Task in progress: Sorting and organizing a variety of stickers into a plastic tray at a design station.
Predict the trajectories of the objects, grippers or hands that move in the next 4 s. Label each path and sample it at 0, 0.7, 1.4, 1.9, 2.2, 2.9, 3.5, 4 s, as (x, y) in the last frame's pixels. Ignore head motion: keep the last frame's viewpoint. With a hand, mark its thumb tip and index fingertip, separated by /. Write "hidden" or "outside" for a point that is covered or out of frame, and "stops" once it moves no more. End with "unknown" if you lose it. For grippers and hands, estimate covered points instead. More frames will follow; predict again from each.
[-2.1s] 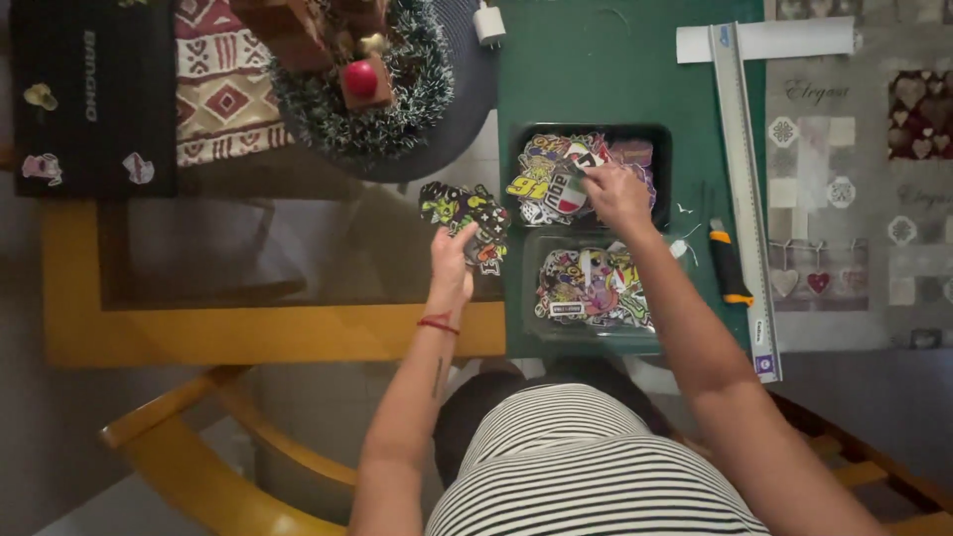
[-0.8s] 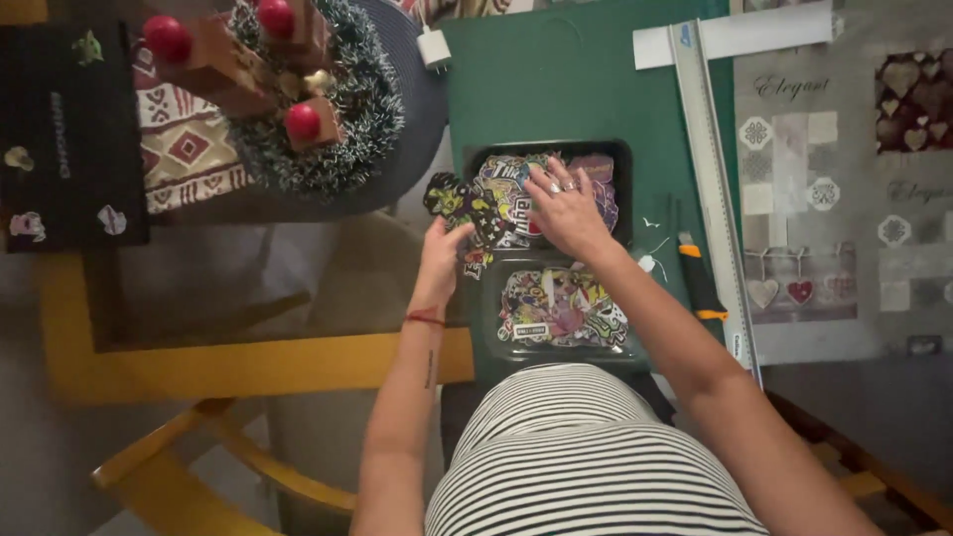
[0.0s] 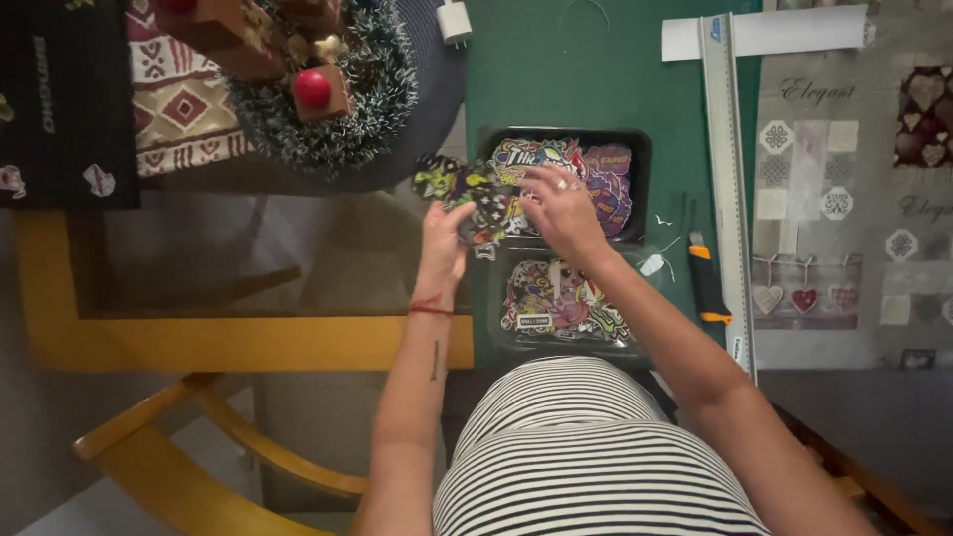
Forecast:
bunch of black and green stickers: (463, 191) (467, 158) (463, 150) (444, 155) (450, 155) (477, 155) (444, 154) (469, 152)
green cartoon sticker: hidden hidden (489, 170) (469, 170) (479, 172) (523, 192) (530, 198) (525, 211)
left hand: (475, 203)/(461, 194) (477, 170)/(467, 171) (470, 157)/(457, 161) (443, 171)/(432, 174) (452, 170)/(442, 173) (509, 165)/(490, 157) (457, 163)/(438, 162) (476, 159)/(468, 165)
right hand: (519, 203)/(518, 183) (556, 190)/(556, 167) (536, 210)/(541, 214) (562, 185)/(558, 177) (575, 166)/(581, 160) (529, 218)/(549, 216) (532, 223)/(540, 201) (543, 194)/(547, 195)

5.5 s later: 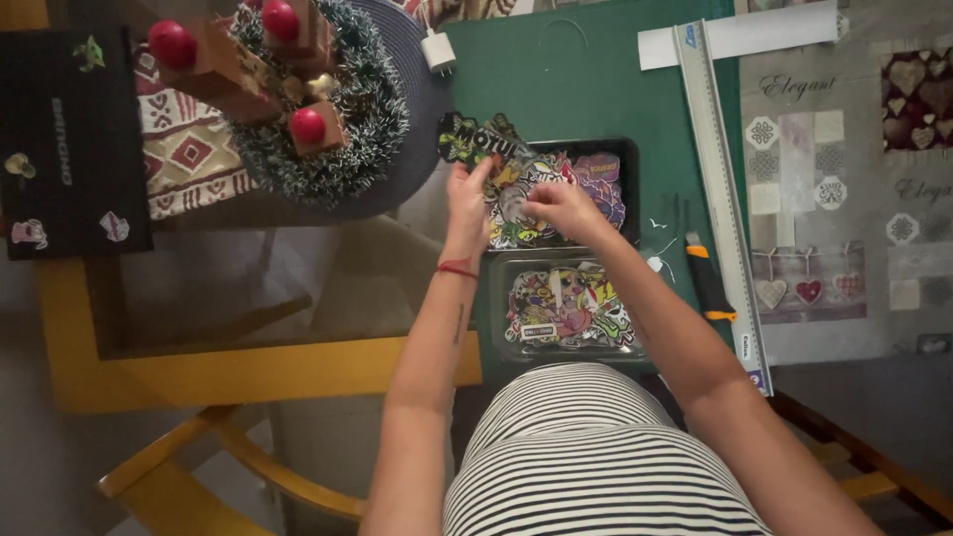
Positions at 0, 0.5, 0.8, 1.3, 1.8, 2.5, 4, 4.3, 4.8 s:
bunch of black and green stickers: (476, 144) (492, 149) (474, 145) (457, 142) (473, 160) (514, 180) (531, 188) stops
black Motul lettering sticker: (485, 140) (520, 155) (530, 148) (509, 171) hidden hidden hidden hidden hidden
left hand: (491, 164)/(477, 165) (510, 172)/(503, 161) (485, 166)/(480, 159) (468, 163)/(462, 159) (488, 184)/(480, 171) (496, 214)/(488, 176) (504, 183)/(490, 160) (509, 230)/(484, 204) (558, 262)/(532, 216)
right hand: (516, 210)/(523, 209) (527, 180)/(542, 171) (546, 178)/(548, 176) (529, 186)/(520, 177) (551, 178)/(541, 160) (551, 182)/(558, 176) (630, 254)/(632, 244) (637, 290)/(634, 274) (611, 325)/(614, 281)

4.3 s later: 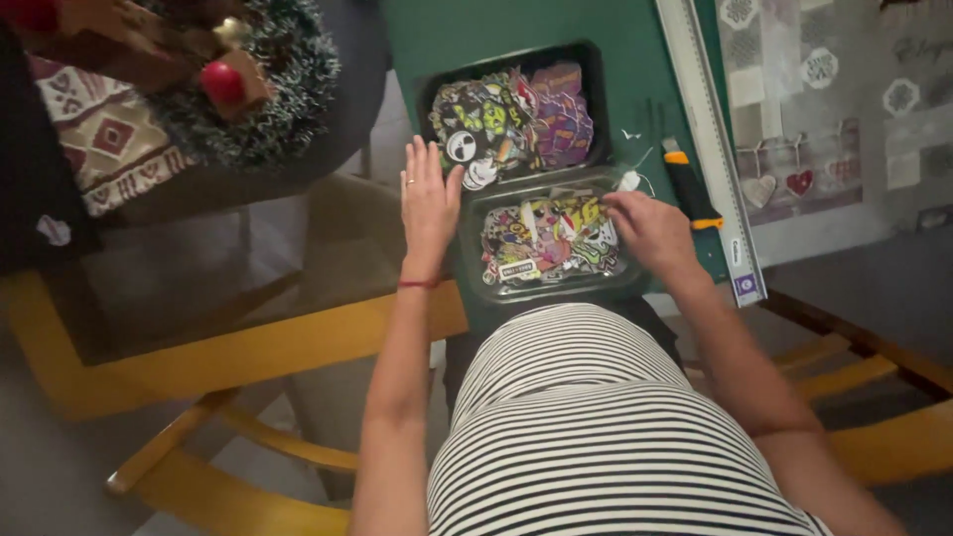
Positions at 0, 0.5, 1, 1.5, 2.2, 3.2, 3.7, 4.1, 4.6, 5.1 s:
bunch of purple, green and blue stickers: hidden hidden hidden (594, 247) (607, 207) (451, 112) (441, 123) (428, 128) (462, 121) (441, 125)
small yellow logo sticker: hidden hidden hidden hidden (604, 192) (470, 111) (498, 95) (484, 122) hidden hidden
left hand: (463, 169)/(433, 144) (519, 196)/(483, 149) (538, 284)/(533, 220) (534, 280)/(529, 219) (554, 269)/(529, 204) (450, 113)/(455, 109) (438, 130)/(435, 126) (435, 138)/(432, 135) (469, 130)/(467, 126) (433, 128)/(438, 129)
right hand: (608, 213)/(604, 196) (588, 254)/(585, 207) (574, 258)/(581, 231) (590, 259)/(588, 238) (616, 206)/(607, 192) (484, 128)/(499, 119) (510, 113)/(516, 133) (507, 140)/(497, 112) (491, 118)/(495, 120) (491, 112)/(510, 103)

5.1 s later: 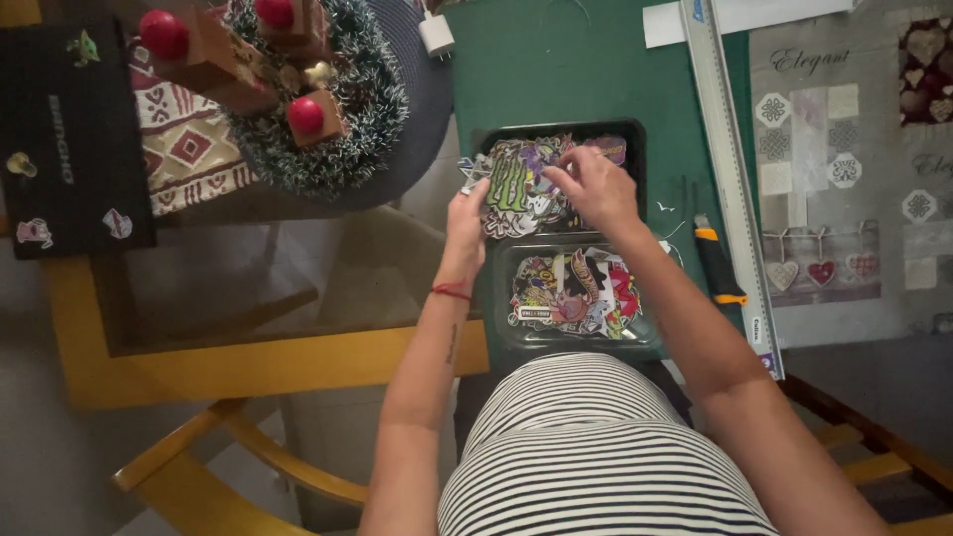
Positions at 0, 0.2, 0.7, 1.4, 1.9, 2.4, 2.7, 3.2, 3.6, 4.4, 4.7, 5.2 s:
bunch of purple, green and blue stickers: (494, 176) (496, 179) (482, 167) (511, 152) (513, 158) (525, 158) (531, 167) stops
left hand: (489, 178)/(493, 180) (507, 182)/(505, 180) (496, 201)/(486, 168) (512, 207)/(510, 156) (507, 204)/(505, 153) (498, 165)/(497, 144) (498, 176)/(491, 140) (541, 250)/(546, 220) (544, 320)/(545, 263) (541, 314)/(540, 268) (541, 310)/(543, 263) (542, 319)/(546, 271)
right hand: (545, 172)/(562, 165) (536, 180)/(542, 176) (533, 186)/(539, 179) (548, 165)/(547, 169) (559, 173)/(556, 162) (568, 183)/(559, 155) (603, 201)/(597, 166) (592, 288)/(602, 269) (590, 301)/(592, 278) (593, 319)/(591, 274) (591, 317)/(590, 274) (591, 310)/(598, 280)

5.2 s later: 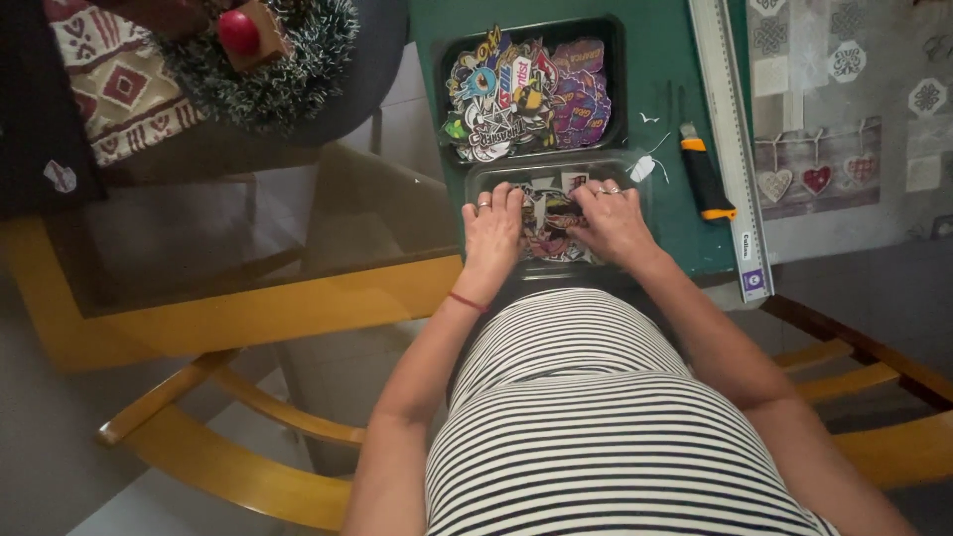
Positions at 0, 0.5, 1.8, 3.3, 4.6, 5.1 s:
bunch of pink and multicolored stickers: (549, 220) (547, 218) (514, 84) (523, 86) stops
left hand: (519, 246)/(519, 194) (521, 221)/(511, 184) (482, 98)/(459, 55) (522, 227)/(531, 190) (464, 164)/(448, 124) (491, 150)/(458, 110)
right hand: (569, 234)/(575, 200) (577, 229)/(580, 197) (573, 88)/(552, 44) (584, 247)/(582, 192) (574, 238)/(574, 188) (576, 230)/(574, 194)

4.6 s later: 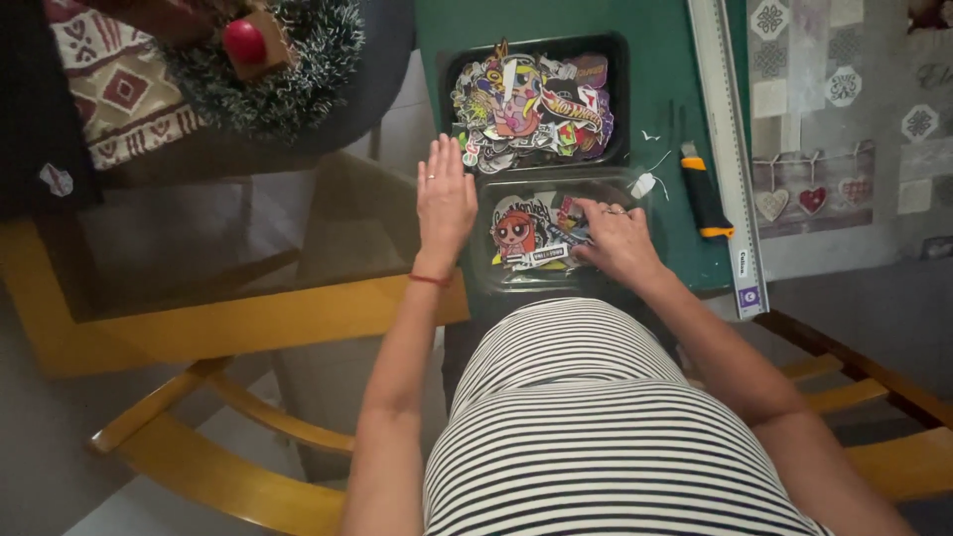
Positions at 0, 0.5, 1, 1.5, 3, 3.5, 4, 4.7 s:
bunch of Powerpuff and logo stickers: (539, 232) (539, 234) (548, 237) (548, 239) (533, 116) (516, 108) stops
left hand: (469, 178)/(455, 139) (497, 165)/(465, 125) (526, 246)/(543, 192) (519, 242)/(520, 214) (498, 88)/(504, 51) (534, 244)/(533, 225) (514, 235)/(518, 225) (506, 196)/(512, 178)
right hand: (577, 253)/(578, 203) (579, 245)/(577, 209) (578, 245)/(573, 228) (592, 233)/(586, 208) (596, 226)/(588, 214) (562, 242)/(565, 234) (554, 253)/(548, 223) (567, 249)/(564, 234)

